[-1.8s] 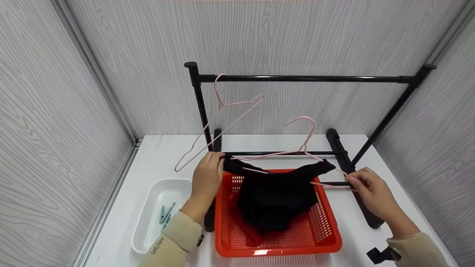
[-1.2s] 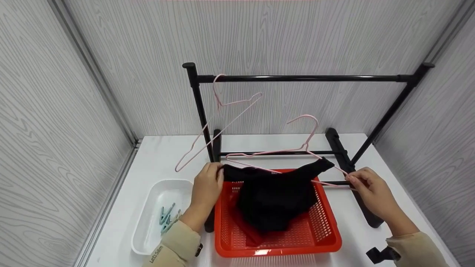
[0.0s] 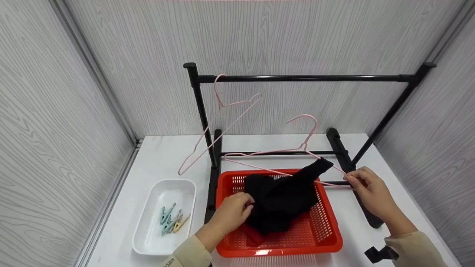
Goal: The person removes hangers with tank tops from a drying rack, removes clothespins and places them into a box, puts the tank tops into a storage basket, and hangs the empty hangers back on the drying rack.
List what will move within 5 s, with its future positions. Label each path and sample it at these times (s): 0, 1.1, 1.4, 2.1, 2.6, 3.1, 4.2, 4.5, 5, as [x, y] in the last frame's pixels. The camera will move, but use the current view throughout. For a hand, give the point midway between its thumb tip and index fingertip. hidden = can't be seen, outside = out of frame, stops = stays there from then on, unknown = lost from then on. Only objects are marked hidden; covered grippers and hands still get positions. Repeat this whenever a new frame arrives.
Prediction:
pink wire hanger: [301, 154] [297, 155] [298, 155] [297, 155] [295, 155] [294, 155] [294, 156] [293, 156] [288, 155]
left hand: [251, 201] [254, 201] [250, 180] [247, 155] [248, 156] [246, 156] [247, 159] [247, 159] [243, 160]
right hand: [343, 175] [340, 174] [340, 174] [340, 174] [338, 174] [337, 173] [316, 161] [316, 162] [326, 159]

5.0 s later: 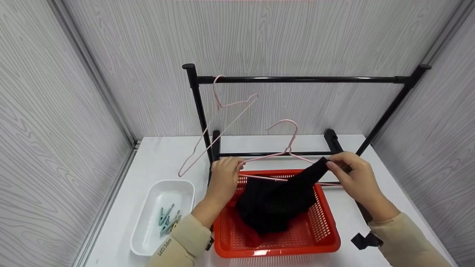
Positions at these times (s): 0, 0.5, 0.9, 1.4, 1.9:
pink wire hanger: [286, 156] [283, 155] [280, 153] [275, 147] hidden
left hand: [242, 160] [237, 160] [234, 158] [230, 155] unknown
right hand: [324, 160] [341, 161] [349, 165] [353, 168] unknown

